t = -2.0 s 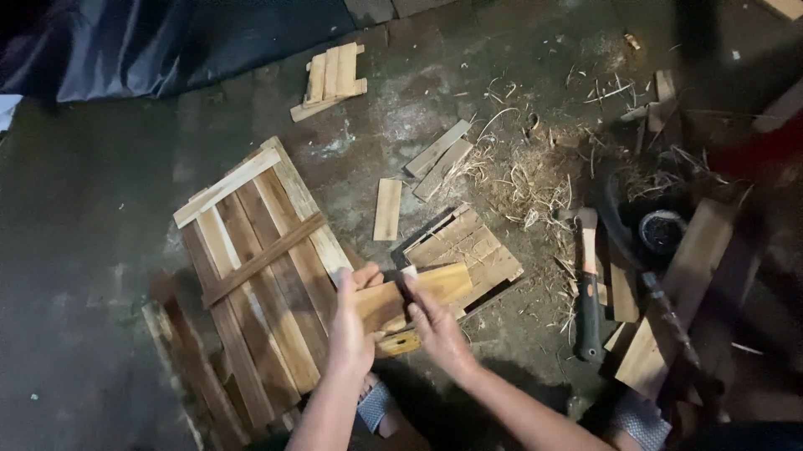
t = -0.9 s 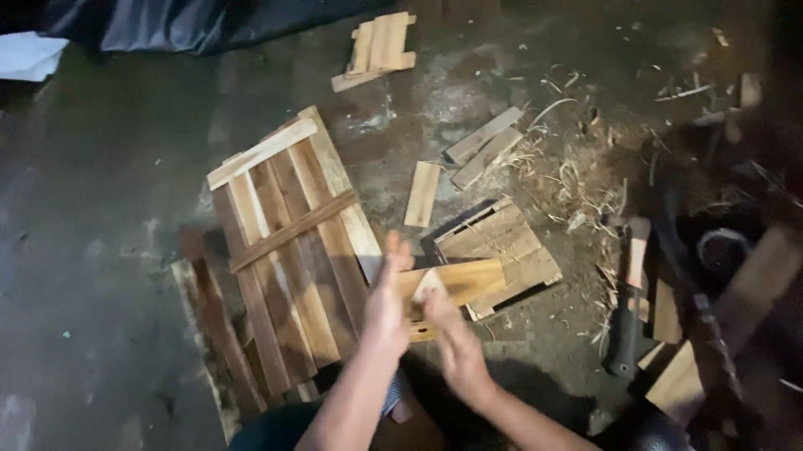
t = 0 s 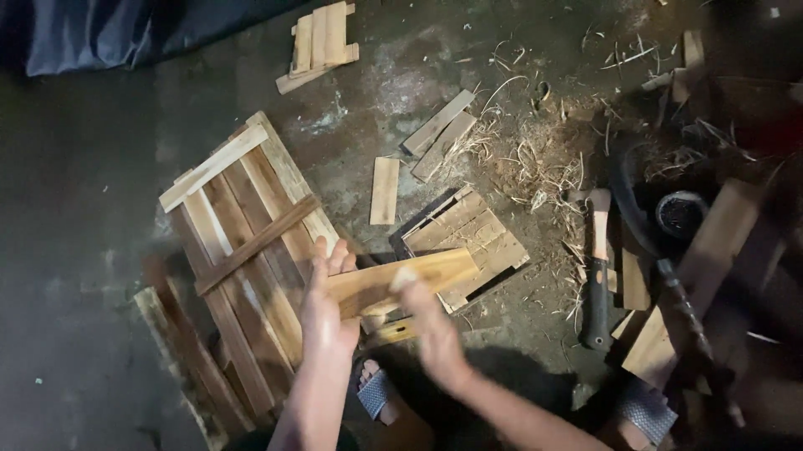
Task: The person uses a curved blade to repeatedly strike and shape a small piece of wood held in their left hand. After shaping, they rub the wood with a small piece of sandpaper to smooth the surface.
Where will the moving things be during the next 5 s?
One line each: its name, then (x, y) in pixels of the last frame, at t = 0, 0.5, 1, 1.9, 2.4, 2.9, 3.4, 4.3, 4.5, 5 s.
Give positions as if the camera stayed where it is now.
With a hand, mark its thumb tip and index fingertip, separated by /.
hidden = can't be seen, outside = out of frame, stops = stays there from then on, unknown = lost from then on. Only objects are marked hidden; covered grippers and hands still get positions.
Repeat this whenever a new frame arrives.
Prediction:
yellowish wooden slat: (399, 283) (402, 281) (408, 288) (418, 281) (410, 280) (408, 277) (407, 277) (433, 281) (428, 295) (422, 293)
small piece of sandpaper: (404, 281) (437, 266) (413, 256) (389, 264) (383, 281) (390, 286) (384, 286) (403, 277) (434, 249) (412, 253)
left hand: (317, 257)/(322, 236) (313, 254)/(330, 235) (332, 267)/(349, 236) (338, 266)/(351, 236) (326, 261)/(335, 235) (315, 251)/(324, 235) (316, 249)/(320, 235) (375, 267)/(362, 230) (376, 278)/(365, 239) (364, 278)/(360, 242)
right hand: (411, 311)/(399, 287) (442, 299)/(432, 270) (408, 293)/(400, 267) (410, 289)/(395, 265) (403, 315)/(386, 291) (414, 316)/(397, 295) (407, 312)/(394, 292) (426, 309)/(412, 285) (444, 288)/(434, 265) (435, 288)/(425, 260)

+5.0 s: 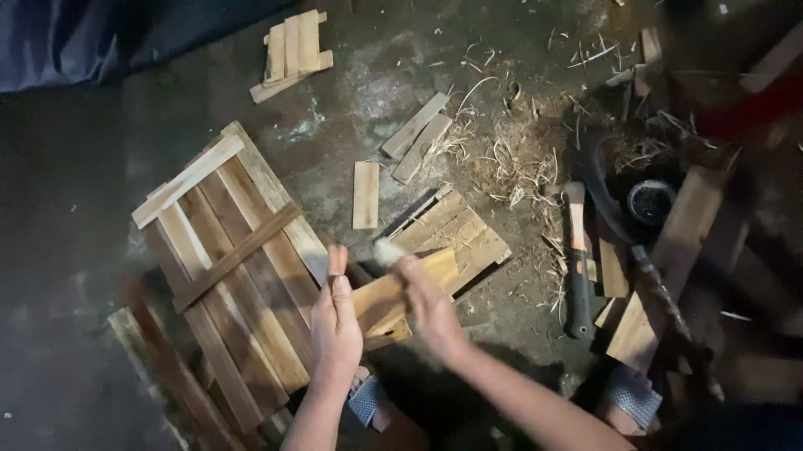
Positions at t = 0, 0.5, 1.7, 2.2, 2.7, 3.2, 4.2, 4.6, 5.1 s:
yellowish wooden slat: (399, 292) (401, 303) (395, 296) (386, 301) (401, 287) (401, 284) (380, 298) (395, 300) (378, 290)
small piece of sandpaper: (389, 254) (463, 238) (414, 261) (382, 269) (352, 297) (374, 287) (437, 260) (371, 285) (417, 277)
left hand: (340, 280)/(334, 245) (380, 322)/(375, 264) (368, 331)/(369, 311) (358, 329)/(358, 329) (360, 327)/(363, 322) (360, 326)/(360, 335) (318, 280)/(347, 263) (330, 278)/(351, 260) (300, 259)/(307, 243)
right hand: (414, 288)/(402, 261) (468, 254)/(466, 242) (428, 284)/(415, 254) (407, 292)/(393, 267) (377, 330)/(368, 288) (394, 305)/(388, 276) (442, 271)/(442, 244) (395, 328)/(385, 295) (423, 304)/(421, 278)

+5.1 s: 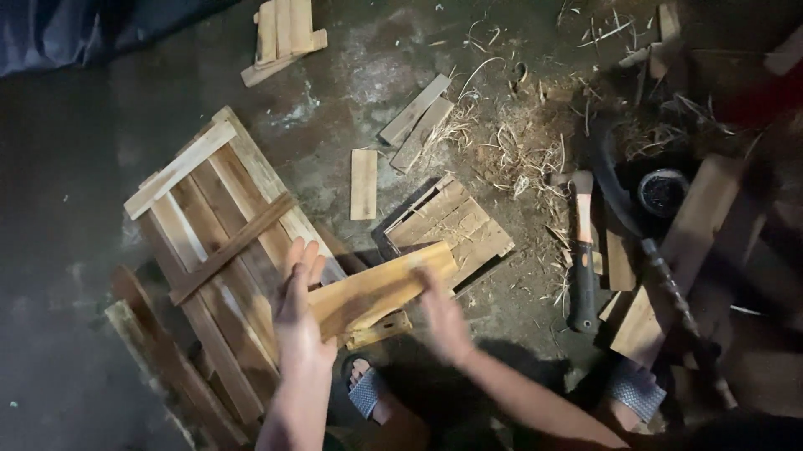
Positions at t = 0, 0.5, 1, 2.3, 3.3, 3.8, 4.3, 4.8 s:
yellowish wooden slat: (380, 289) (382, 285) (388, 290) (403, 281) (404, 270) (392, 269) stops
small piece of sandpaper: (420, 272) (444, 268) (449, 266) (453, 226) (421, 254) (390, 260) (370, 283) (373, 281)
left hand: (297, 259)/(305, 239) (299, 250)/(295, 241) (314, 257)/(306, 232) (375, 309)/(370, 307) (348, 267)/(374, 240) (324, 264)/(349, 238) (317, 256)/(346, 237) (307, 252)/(346, 236)
right hand: (427, 299)/(425, 272) (454, 287)/(439, 262) (444, 278)/(444, 265) (464, 267)/(449, 243) (424, 276)/(411, 251) (403, 284)/(394, 260) (382, 313)/(372, 282) (388, 317)/(377, 287)

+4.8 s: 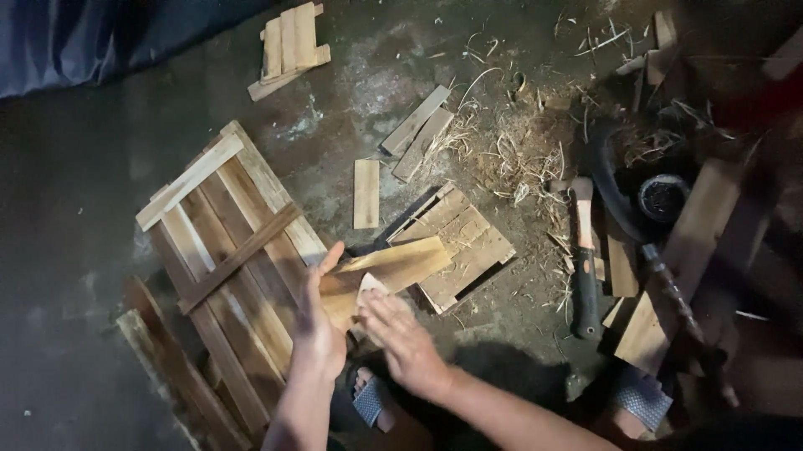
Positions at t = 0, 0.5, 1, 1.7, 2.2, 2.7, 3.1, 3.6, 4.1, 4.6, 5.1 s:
yellowish wooden slat: (385, 274) (398, 269) (393, 276) (392, 276) (390, 269) (383, 270) (383, 268) (406, 270) (406, 271) (400, 269) (394, 279)
small piece of sandpaper: (371, 289) (365, 285) (389, 248) (416, 236) (365, 267) (384, 271) (364, 285) (372, 272) (370, 282) (385, 256) (447, 246)
left hand: (307, 261)/(345, 245) (320, 272)/(352, 253) (327, 276)/(362, 251) (328, 274)/(362, 253) (309, 270)/(338, 243) (302, 265)/(333, 239) (291, 258)/(334, 233) (343, 269)/(364, 235) (342, 270)/(360, 237) (326, 271)/(341, 238) (340, 279)/(356, 242)
right hand: (386, 325)/(376, 295) (374, 318)/(361, 314) (404, 283)/(376, 259) (415, 243)/(407, 248) (374, 297)/(365, 276) (390, 297)/(377, 280) (381, 308)/(374, 282) (374, 331)/(357, 305) (372, 336)/(357, 310) (396, 286)/(382, 261) (448, 257)/(438, 246)

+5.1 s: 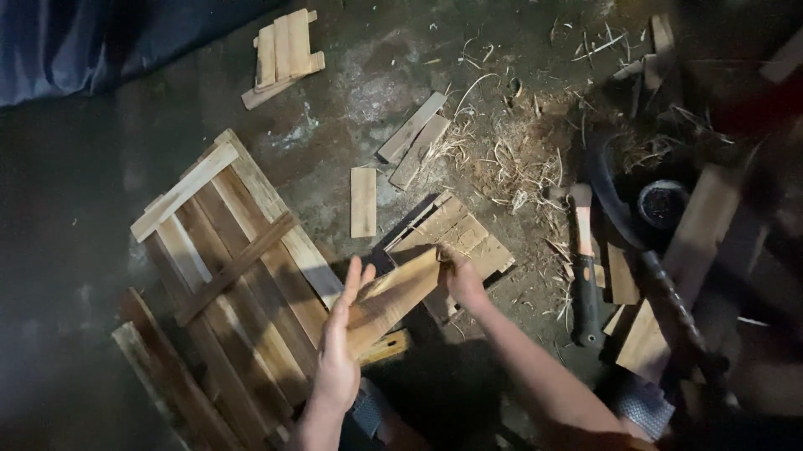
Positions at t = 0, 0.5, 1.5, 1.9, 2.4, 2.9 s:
yellowish wooden slat: (391, 298) (406, 293) (415, 314) (402, 310) (413, 292) (397, 293)
small piece of sandpaper: (445, 257) (427, 272) (432, 289) (433, 276) (375, 278) (365, 317)
left hand: (337, 301)/(353, 260) (362, 262)/(378, 241) (418, 332)/(428, 293) (373, 284)/(398, 263) (364, 277)/(364, 246) (338, 261)/(330, 236)
right hand: (446, 268)/(437, 257) (444, 311)/(433, 281) (440, 307)/(424, 300) (441, 298)/(427, 259) (393, 317)/(372, 289) (390, 348)/(360, 329)

